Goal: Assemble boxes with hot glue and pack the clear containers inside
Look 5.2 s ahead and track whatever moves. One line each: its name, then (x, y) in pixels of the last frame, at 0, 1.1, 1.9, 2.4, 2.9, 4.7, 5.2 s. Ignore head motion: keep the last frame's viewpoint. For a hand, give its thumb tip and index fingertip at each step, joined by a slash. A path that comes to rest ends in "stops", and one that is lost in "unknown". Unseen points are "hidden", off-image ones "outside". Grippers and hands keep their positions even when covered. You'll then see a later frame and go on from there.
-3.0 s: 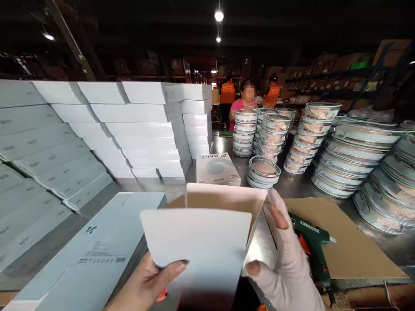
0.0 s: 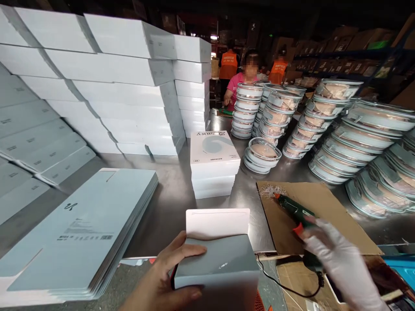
light blue cardboard box: (217, 263) hidden hidden (219, 232) (203, 228) (214, 218) (206, 226)
green hot glue gun: (305, 225) (312, 228) (312, 228) (312, 228) (312, 228) (269, 234) (312, 220)
clear oval container with pink insert: (264, 151) (264, 151) (271, 147) (294, 186) (205, 223) hidden hidden

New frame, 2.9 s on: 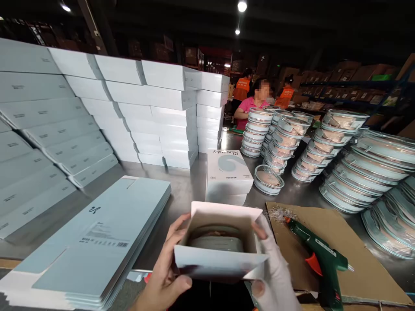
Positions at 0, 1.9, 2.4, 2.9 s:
light blue cardboard box: (220, 246) (229, 237) (220, 245) (219, 247)
green hot glue gun: (321, 255) (284, 259) (326, 251) (334, 259)
left hand: (183, 271)/(189, 230) (224, 258)/(226, 229) (201, 260)/(206, 232) (204, 269)/(211, 239)
right hand: (260, 278)/(251, 228) (265, 263)/(265, 270) (317, 253)/(300, 255) (272, 260)/(285, 207)

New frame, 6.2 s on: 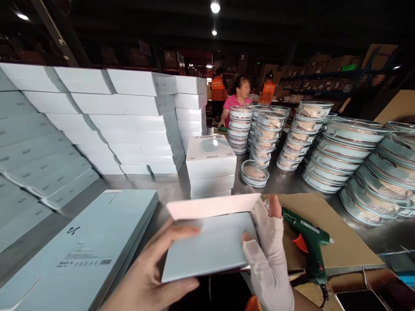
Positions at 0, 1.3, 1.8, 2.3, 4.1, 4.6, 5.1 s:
light blue cardboard box: (211, 242) (220, 265) (214, 269) (220, 281) hidden (218, 242) (207, 236)
green hot glue gun: (308, 238) hidden (292, 274) (300, 230) (299, 238) stops
clear oval container with pink insert: (255, 174) (255, 174) (255, 174) (255, 174) (253, 172) (293, 190) (205, 229)
left hand: (193, 265)/(192, 233) (210, 293)/(218, 256) (197, 291)/(198, 256) (197, 310)/(200, 268) unknown

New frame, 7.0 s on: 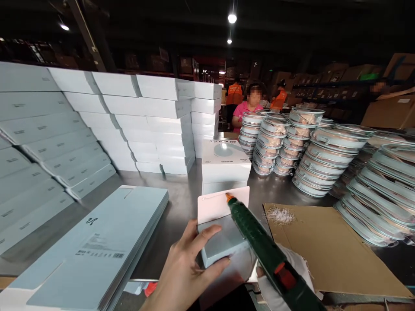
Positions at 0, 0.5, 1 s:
light blue cardboard box: (226, 238) (218, 244) (218, 247)
green hot glue gun: (272, 257) (321, 248) (323, 249)
left hand: (223, 256)/(224, 230) (204, 254)/(205, 230) (203, 267)/(208, 238)
right hand: (255, 264)/(259, 270) (313, 249)/(299, 255) (277, 254)/(289, 210)

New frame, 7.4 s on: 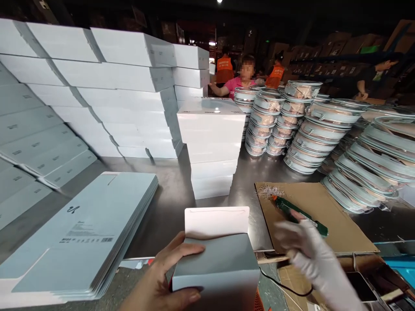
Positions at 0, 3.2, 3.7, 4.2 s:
light blue cardboard box: (216, 262) (292, 260) (224, 249) (211, 231)
clear oval container with pink insert: hidden (263, 178) (237, 200) (209, 224)
left hand: (194, 287)/(196, 249) (260, 276)/(264, 215) (205, 283)/(209, 216) (182, 281)/(183, 224)
right hand: (288, 252)/(288, 211) (267, 187)/(260, 178) unknown

